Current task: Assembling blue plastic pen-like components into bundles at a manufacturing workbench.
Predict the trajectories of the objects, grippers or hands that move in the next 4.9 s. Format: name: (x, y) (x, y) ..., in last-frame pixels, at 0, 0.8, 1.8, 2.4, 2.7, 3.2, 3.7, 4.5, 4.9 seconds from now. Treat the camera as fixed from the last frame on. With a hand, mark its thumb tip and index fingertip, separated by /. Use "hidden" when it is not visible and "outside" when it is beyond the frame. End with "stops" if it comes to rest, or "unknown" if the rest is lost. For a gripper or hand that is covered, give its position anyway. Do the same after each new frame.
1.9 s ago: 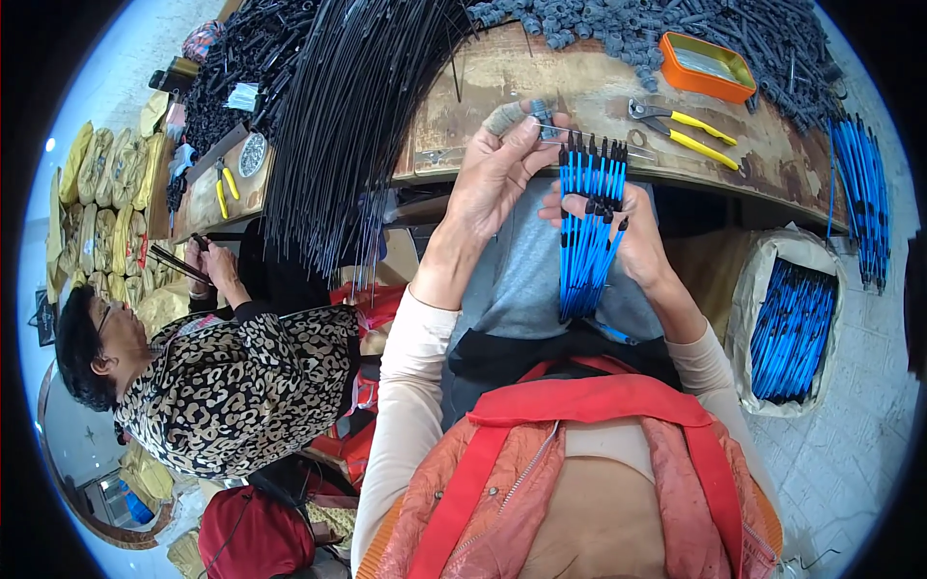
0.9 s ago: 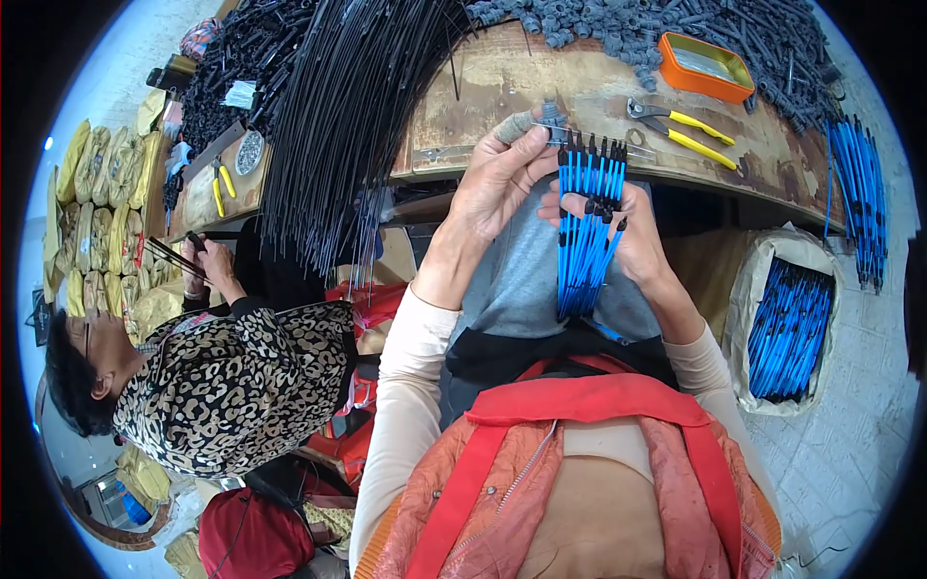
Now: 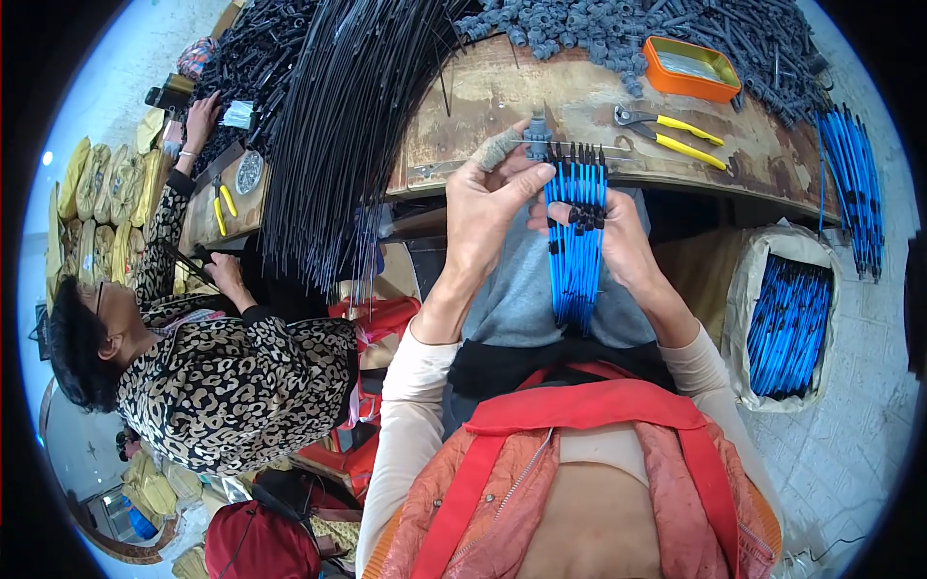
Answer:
bundle of blue ribs with black tips: (577, 232) (571, 230) (572, 237) (574, 240) (583, 246) (576, 253) (578, 275) (581, 304) (571, 317)
gray notched plastic cap: (537, 136) (533, 132) (540, 132) (547, 136) (562, 144) (551, 156) (553, 189) (560, 226) (537, 237)
left hand: (550, 173)/(527, 129) (535, 154)/(523, 120) (539, 157)/(525, 127) (539, 151)/(550, 136) (545, 163)/(562, 149) (541, 171)/(559, 149) (540, 204)/(560, 183) (535, 248)/(538, 211) (552, 258)/(534, 238)
right hand: (556, 207)/(543, 200) (578, 213)/(574, 186) (567, 201)/(563, 186) (579, 197)/(570, 194) (582, 207)/(568, 210) (580, 214)/(566, 219) (586, 254)/(585, 260) (581, 285)/(571, 290) (560, 298)/(559, 287)

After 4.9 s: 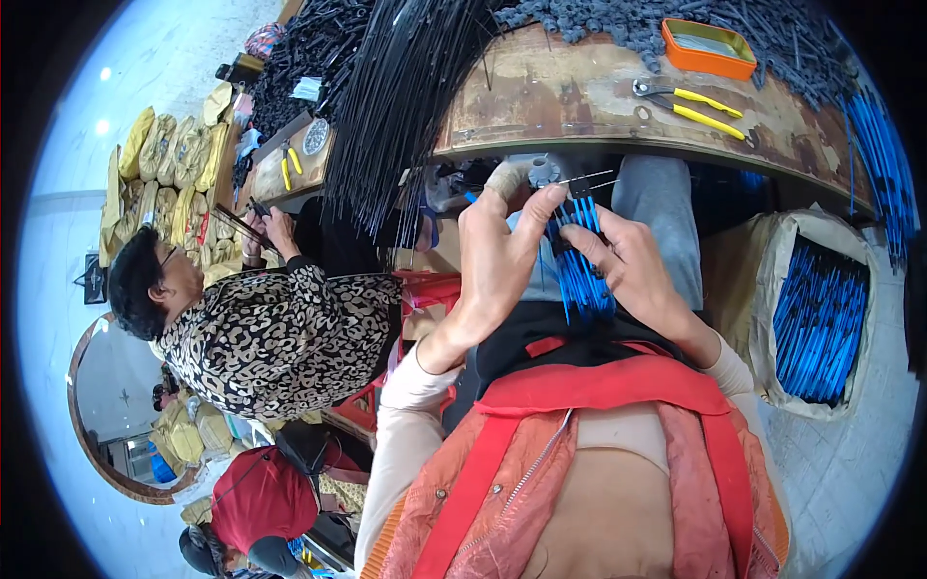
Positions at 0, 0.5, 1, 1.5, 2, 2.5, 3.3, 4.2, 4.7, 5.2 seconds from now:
bundle of blue ribs with black tips: (579, 253) (583, 248) (579, 250) (569, 254) (558, 263) (552, 285) (506, 302) (497, 288) (526, 283) (507, 275)
gray notched plastic cap: (545, 174) (555, 164) (555, 160) (549, 171) (529, 186) (510, 206) (441, 243) (456, 231) (531, 200) (500, 212)
yellow-handled pliers: (684, 103) (684, 103) (684, 103) (684, 103) (684, 103) (684, 103) (684, 103) (684, 103) (687, 101) (658, 153)
left hand: (555, 189)/(544, 178) (558, 181)/(561, 168) (565, 173)/(564, 151) (556, 188)/(576, 165) (540, 201)/(547, 183) (545, 218)/(524, 204) (485, 257)/(470, 234) (515, 252)/(508, 234) (559, 218)/(549, 204) (530, 220)/(522, 210)
right hand: (569, 234)/(573, 231) (592, 232)/(587, 219) (582, 221)/(583, 219) (577, 241)/(567, 245) (557, 248)/(558, 254) (546, 267)/(543, 266) (507, 271)/(499, 264) (658, 209)/(658, 206) (710, 114)/(703, 85) (645, 150)/(633, 142)

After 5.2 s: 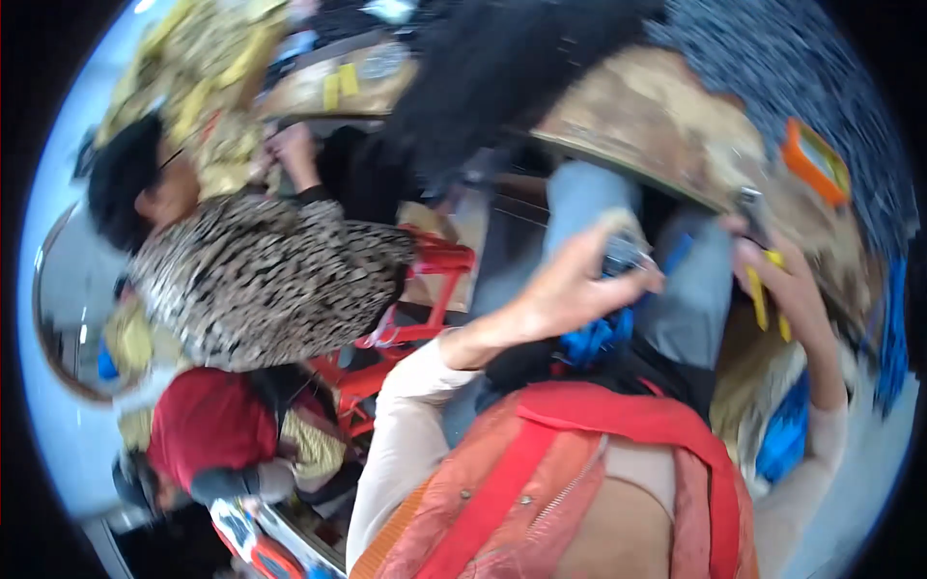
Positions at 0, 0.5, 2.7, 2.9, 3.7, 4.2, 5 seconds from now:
bundle of blue ribs with black tips: (601, 321) (606, 339) (620, 326) (626, 329) (614, 315) (615, 325) (612, 330)
gray notched plastic cap: (621, 253) (620, 261) (637, 257) (644, 258) (618, 243) (629, 249) (639, 274)
yellow-handled pliers: (762, 261) (707, 260) (710, 320) (726, 306) (688, 309) (710, 297) (707, 342)
left hand: (650, 281)/(644, 263) (645, 289)/(637, 273) (672, 310)/(661, 281) (683, 304)/(676, 277) (649, 300)/(658, 264) (657, 295)/(670, 260) (652, 333)/(679, 282)
right hand: (755, 254)/(743, 234) (720, 278)/(685, 212) (724, 316)/(713, 329) (733, 315)/(732, 321) (688, 327)/(679, 305) (727, 322)/(719, 279) (692, 393)/(692, 327)

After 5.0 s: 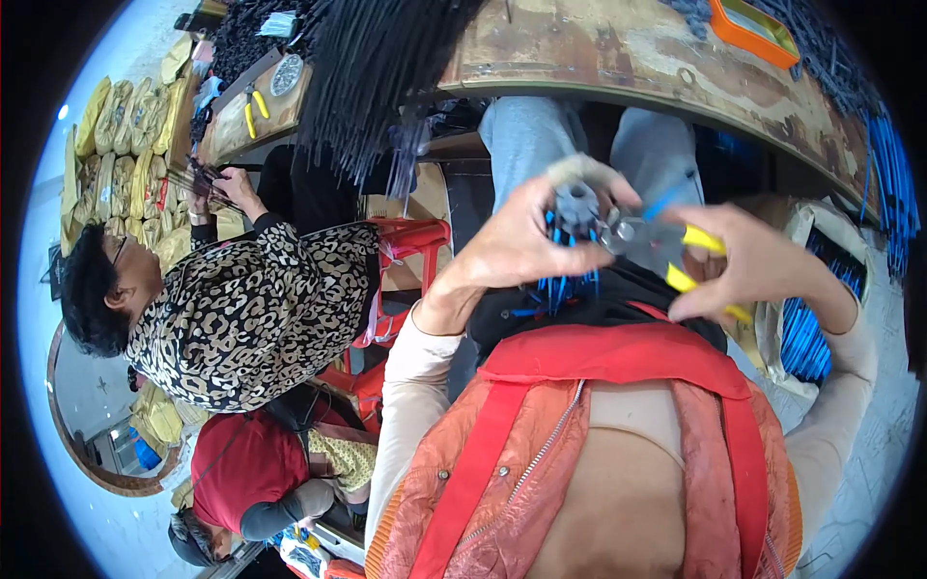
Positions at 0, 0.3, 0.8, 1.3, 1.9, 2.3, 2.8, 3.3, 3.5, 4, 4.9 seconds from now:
bundle of blue ribs with black tips: (566, 272) (572, 263) (569, 255) (565, 271) (551, 285) (559, 293) (558, 293) (551, 292) (548, 283) (520, 228) (714, 157)
gray notched plastic cap: (577, 203) (595, 177) (593, 169) (586, 185) (579, 218) (556, 214) (549, 214) (551, 218) (540, 197) (445, 108) hidden
yellow-handled pliers: (681, 253) (691, 198) (681, 190) (685, 219) (674, 276) (653, 250) (657, 260) (671, 263) (648, 261) (668, 138) (766, 85)
left hand: (613, 262)/(626, 197) (647, 248)/(644, 176) (639, 229)/(637, 169) (635, 254)/(635, 181) (614, 296)/(633, 219) (615, 271)/(606, 199) (603, 286)/(595, 230) (603, 291)/(590, 233) (596, 267)/(584, 219) (509, 112)/(504, 108) (511, 115)/(548, 114)
right hand: (682, 315)/(662, 241) (710, 227)/(699, 166) (703, 212)/(688, 155) (709, 253)/(690, 200) (684, 350)/(673, 284) (664, 280)/(672, 247) (665, 283)/(675, 298) (662, 289)/(705, 321) (641, 278)/(673, 308) (682, 168)/(687, 129) (743, 202)/(754, 87)

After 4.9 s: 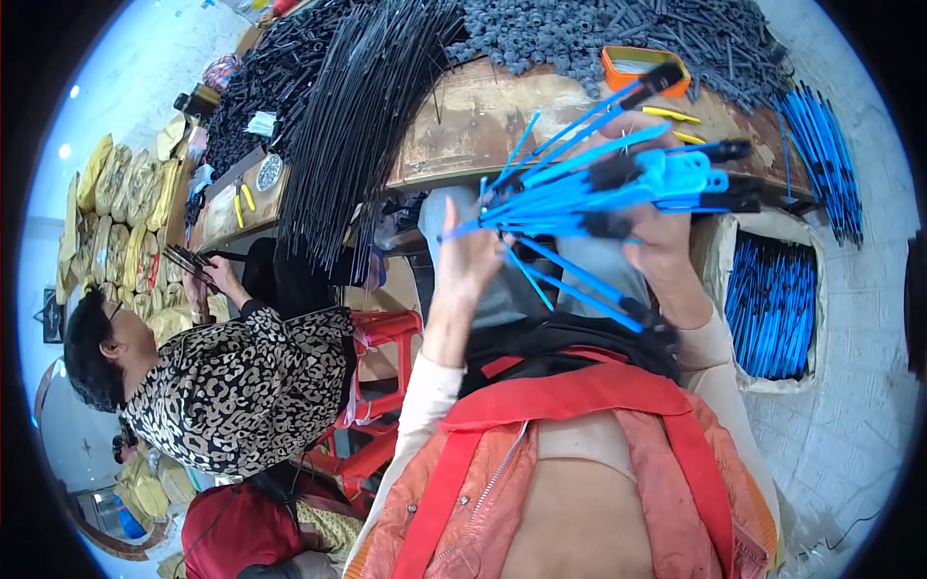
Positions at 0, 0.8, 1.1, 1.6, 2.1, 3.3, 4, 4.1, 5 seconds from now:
bundle of blue ribs with black tips: (601, 203) (538, 334) (536, 337) (530, 301) (540, 293) (525, 307) (544, 315) (544, 322) (552, 348)
gray plastic runner tube: hidden hidden hidden hidden hidden hidden (545, 274) (538, 282) (548, 318)
left hand: (448, 206)/(475, 201) (524, 328)/(529, 318) (513, 323)/(515, 325) (501, 271)/(520, 280) (535, 303)/(532, 293) (510, 319)/(522, 313) (530, 332)/(536, 312) (531, 338)/(534, 317) (538, 353)/(539, 338)
right hand: (591, 230)/(597, 137) (534, 354)/(534, 274) (546, 333)/(537, 326) (556, 280)/(546, 288) (552, 278)/(541, 282) (698, 60)/(698, 47) (547, 250)/(539, 250) (539, 266)/(533, 266) (549, 290)/(548, 301)

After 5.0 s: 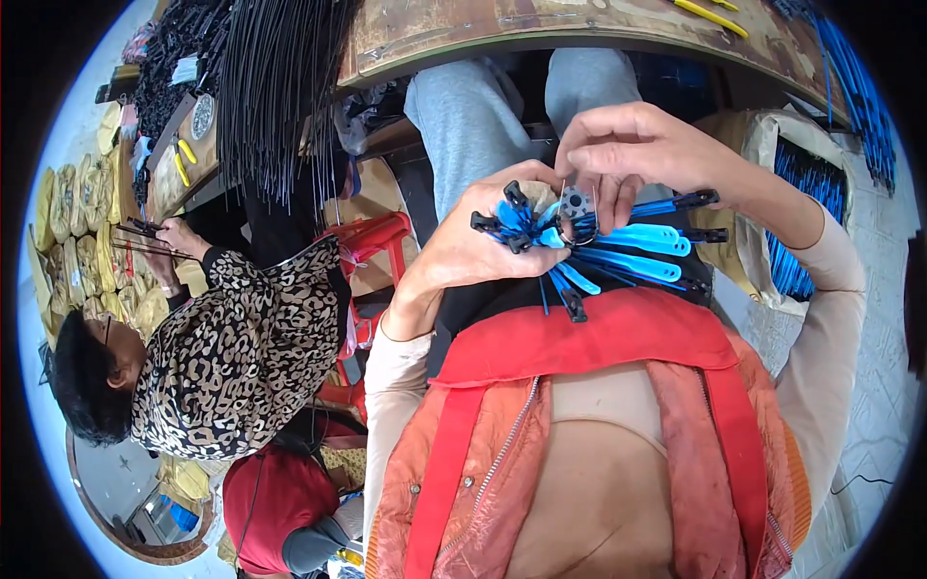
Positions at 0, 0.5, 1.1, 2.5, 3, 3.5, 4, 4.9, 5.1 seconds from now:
bundle of blue ribs with black tips: (582, 246) (600, 273) (583, 231) (628, 351) (635, 331) (621, 285) (605, 246) (608, 245) (615, 258)
gray plastic runner tube: (575, 204) (595, 250) (572, 209) (625, 345) (633, 319) (621, 277) (604, 223) (610, 229) (610, 248)
left hand: (563, 255)/(562, 233) (572, 277)/(569, 242) (561, 236)/(550, 209) (603, 349)/(603, 322) (612, 322)/(601, 290) (590, 272)/(591, 198) (592, 250)/(551, 219) (612, 255)/(597, 224) (614, 279)/(610, 248)
right hand: (574, 162)/(570, 180) (601, 251)/(596, 234) (584, 208)/(576, 197) (633, 369)/(633, 337) (648, 352)/(635, 286) (629, 306)/(625, 226) (605, 243)/(623, 206) (717, 223)/(650, 184) (656, 246)/(628, 225)

